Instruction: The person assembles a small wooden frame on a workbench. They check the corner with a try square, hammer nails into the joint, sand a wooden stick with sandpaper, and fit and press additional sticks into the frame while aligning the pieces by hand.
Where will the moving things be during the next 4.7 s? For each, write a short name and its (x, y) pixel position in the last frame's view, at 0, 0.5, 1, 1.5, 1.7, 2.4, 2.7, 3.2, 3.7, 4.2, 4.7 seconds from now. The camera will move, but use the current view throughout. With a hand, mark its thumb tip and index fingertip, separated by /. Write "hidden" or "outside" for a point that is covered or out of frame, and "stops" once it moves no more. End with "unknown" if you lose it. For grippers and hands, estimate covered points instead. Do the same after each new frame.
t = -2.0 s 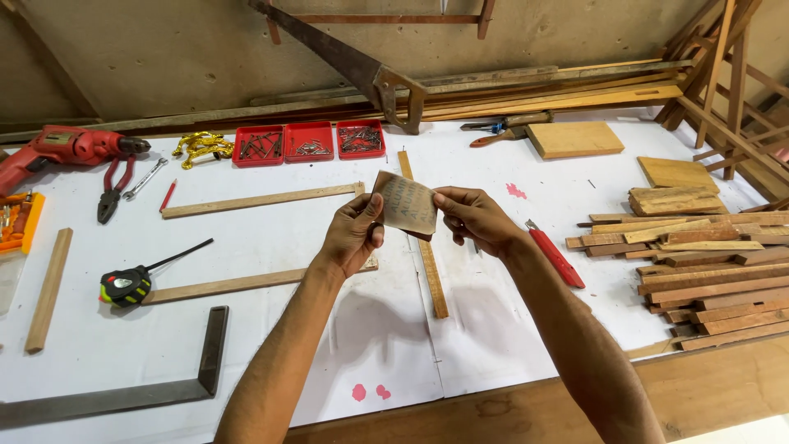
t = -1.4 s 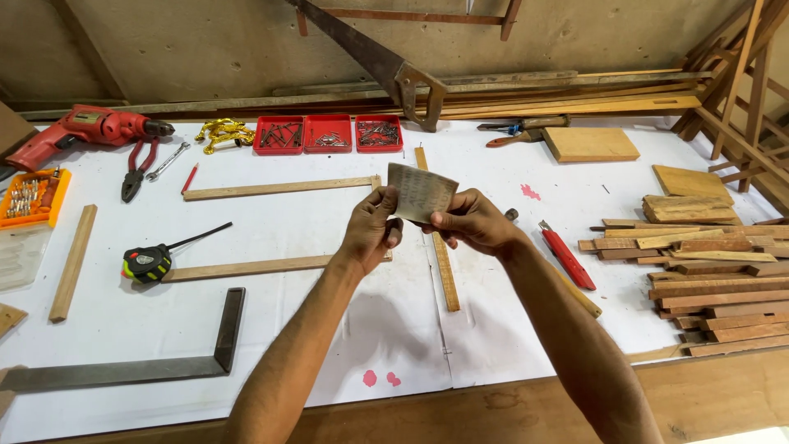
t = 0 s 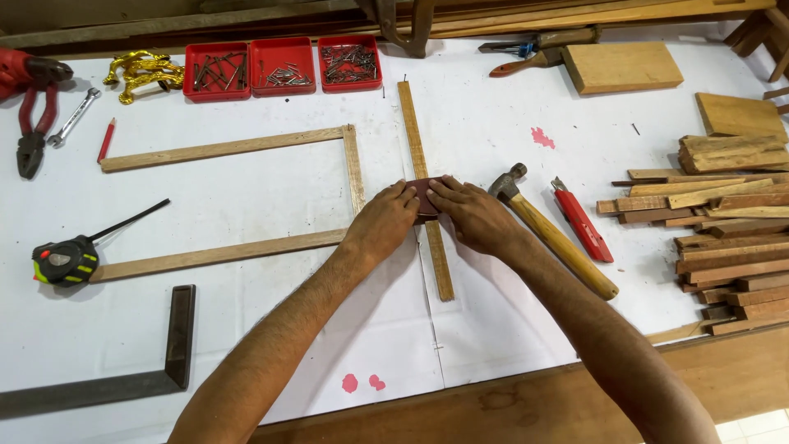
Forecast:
folded sandpaper: (423, 197) (416, 157) (425, 194) (420, 172) (416, 148) (421, 200) (425, 197) (417, 142) (430, 181) (422, 157) (420, 156)
left hand: (403, 215)/(411, 198) (395, 174)/(401, 163) (402, 214)/(413, 194) (397, 192)/(409, 174) (394, 167)/(407, 149) (416, 220)/(421, 202) (411, 230)/(418, 210) (432, 189)/(410, 150) (414, 212)/(419, 190) (397, 190)/(413, 168) (400, 185)/(411, 164)
right hand: (446, 218)/(430, 192) (430, 178)/(421, 153) (443, 216)/(433, 189) (432, 197)/(421, 174) (425, 175)/(415, 150) (453, 220)/(429, 195) (438, 231)/(427, 205) (433, 195)/(414, 146) (461, 214)/(430, 186) (436, 189)/(425, 165) (445, 190)/(422, 162)

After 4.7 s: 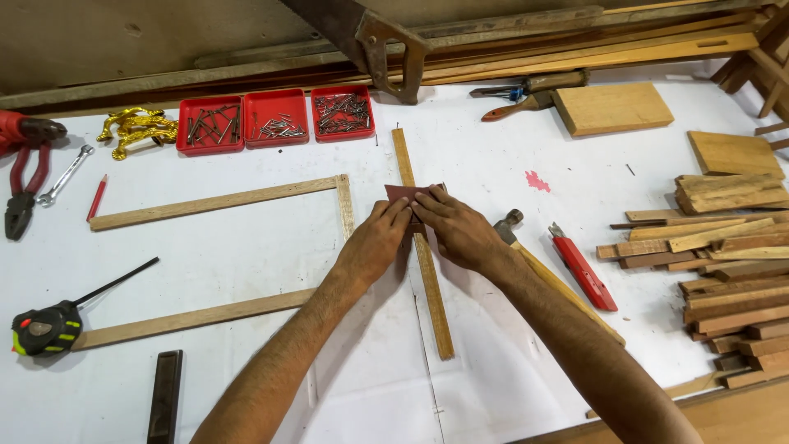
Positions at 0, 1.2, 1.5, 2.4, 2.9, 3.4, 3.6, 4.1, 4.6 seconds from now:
folded sandpaper: (413, 200) (410, 187) (419, 235) (412, 203) (419, 238) (409, 180) (410, 173) (427, 240) (403, 225)
left hand: (394, 230)/(404, 207) (388, 214)/(399, 188) (396, 261)/(407, 235) (393, 229)/(399, 205) (400, 267)/(408, 238) (393, 205)/(397, 184) (393, 201)/(398, 177) (422, 216)/(405, 221) (387, 252)/(384, 257)
right hand: (439, 232)/(415, 205) (440, 212)/(415, 189) (448, 261)/(424, 236) (438, 228)/(417, 204) (447, 263)/(425, 238) (425, 203)/(414, 182) (439, 191)/(418, 175) (450, 193)/(437, 216) (442, 205)/(422, 230)

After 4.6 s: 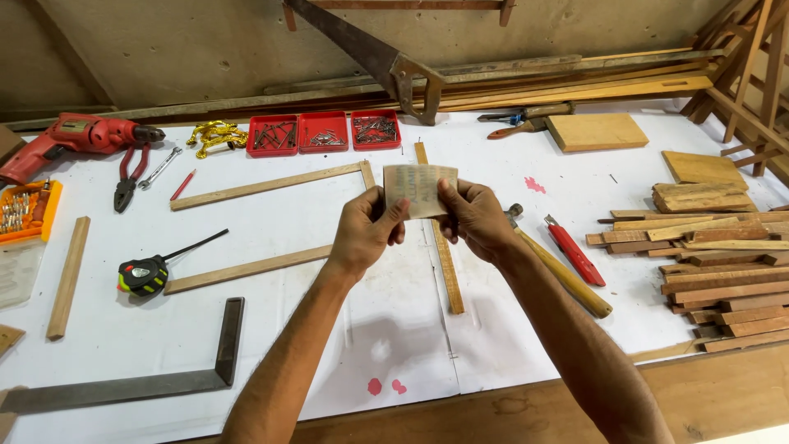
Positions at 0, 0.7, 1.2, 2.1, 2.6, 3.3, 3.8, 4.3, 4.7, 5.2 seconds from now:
folded sandpaper: (419, 191) (410, 209) (406, 213) (431, 229) (427, 227) (418, 191) (425, 230) (417, 191) (420, 202) (423, 222)
left hand: (408, 204)/(404, 216) (388, 220)/(372, 211) (378, 209)/(373, 194) (429, 251)/(432, 229) (412, 249)/(423, 227) (405, 209)/(414, 190) (410, 251)/(420, 228) (403, 210)/(411, 191) (406, 221)/(413, 202) (407, 245)/(418, 222)
right hand: (446, 178)/(431, 201) (442, 191)/(434, 230) (434, 208)/(431, 246) (463, 242)/(439, 226) (441, 243)/(430, 226) (431, 206)/(423, 193) (443, 245)/(429, 229) (436, 204)/(421, 194) (446, 215)/(424, 206) (450, 236)/(429, 228)

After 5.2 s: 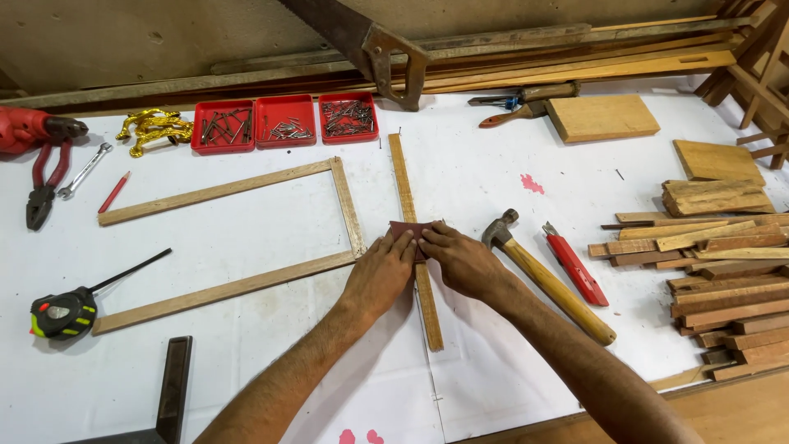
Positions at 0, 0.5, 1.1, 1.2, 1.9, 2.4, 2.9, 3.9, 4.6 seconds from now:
folded sandpaper: (415, 237) (411, 188) (469, 160) (460, 171) (491, 182) (493, 189) (487, 187) (510, 183) (510, 183)
thin wooden stick: (414, 238) (414, 238) (414, 238) (414, 238) (414, 238) (414, 238) (414, 238) (427, 235) (368, 201)
left hand: (397, 266)/(409, 239) (394, 206)/(404, 180) (393, 186)/(394, 155) (411, 193)/(403, 153) (511, 192)/(482, 178) (490, 191)/(476, 171) (452, 197)/(444, 170) (374, 225)/(371, 205) (344, 179)/(340, 188)
right hand: (446, 255)/(422, 244) (432, 196)/(419, 184) (494, 176)/(485, 160) (492, 186)/(481, 167) (532, 179)/(540, 152) (527, 178)/(534, 160) (483, 184)/(487, 172) (427, 256)/(439, 234) (405, 231)/(381, 224)

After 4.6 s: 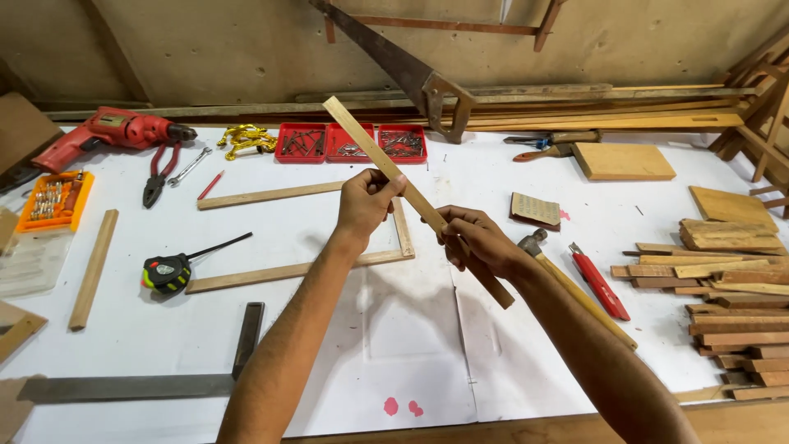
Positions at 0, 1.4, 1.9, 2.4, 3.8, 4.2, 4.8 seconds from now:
thin wooden stick: (419, 202) (512, 209) (483, 220) (432, 226) (375, 224) (399, 221) (407, 219)
U-shaped wooden frame: (402, 222) (389, 209) (409, 220) (405, 228) stops
left hand: (405, 180)/(399, 189) (403, 229)/(381, 220) (419, 242)/(403, 230) (409, 246)/(394, 234) (332, 232)/(334, 223) (358, 228)/(361, 218) (346, 236)/(343, 217)
right hand: (448, 228)/(428, 222) (486, 215)/(480, 206) (462, 229)/(455, 220) (412, 229)/(412, 221) (398, 240)/(417, 227) (399, 240)/(418, 228) (397, 225)/(406, 213)

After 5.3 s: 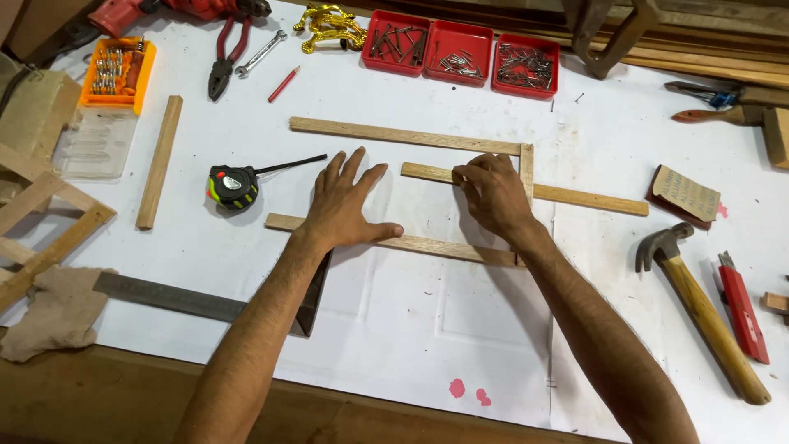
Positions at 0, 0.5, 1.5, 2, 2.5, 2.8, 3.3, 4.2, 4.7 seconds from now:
thin wooden stick: (523, 189) (487, 189) (476, 194) (460, 194) (443, 192) (440, 193) (438, 194) (451, 198) (459, 213)
U-shaped wooden frame: (526, 201) (531, 196) (532, 204) (527, 209) (530, 207) (529, 207) (529, 208) (554, 217) (597, 229)
left hand: (399, 235)/(380, 168) (407, 243)/(375, 150) (428, 219)/(401, 150) (512, 240)/(502, 182) (518, 272)/(511, 193) (519, 273)/(511, 194) (519, 273)/(509, 195) (513, 213)/(511, 199) (527, 229)/(516, 212)
right hand: (463, 183)/(457, 174) (432, 186)/(425, 176) (497, 185)/(493, 168) (572, 225)/(564, 203) (556, 218)/(551, 202) (553, 218)/(548, 201) (547, 216)/(543, 201) (541, 238)/(565, 214) (584, 253)/(610, 234)

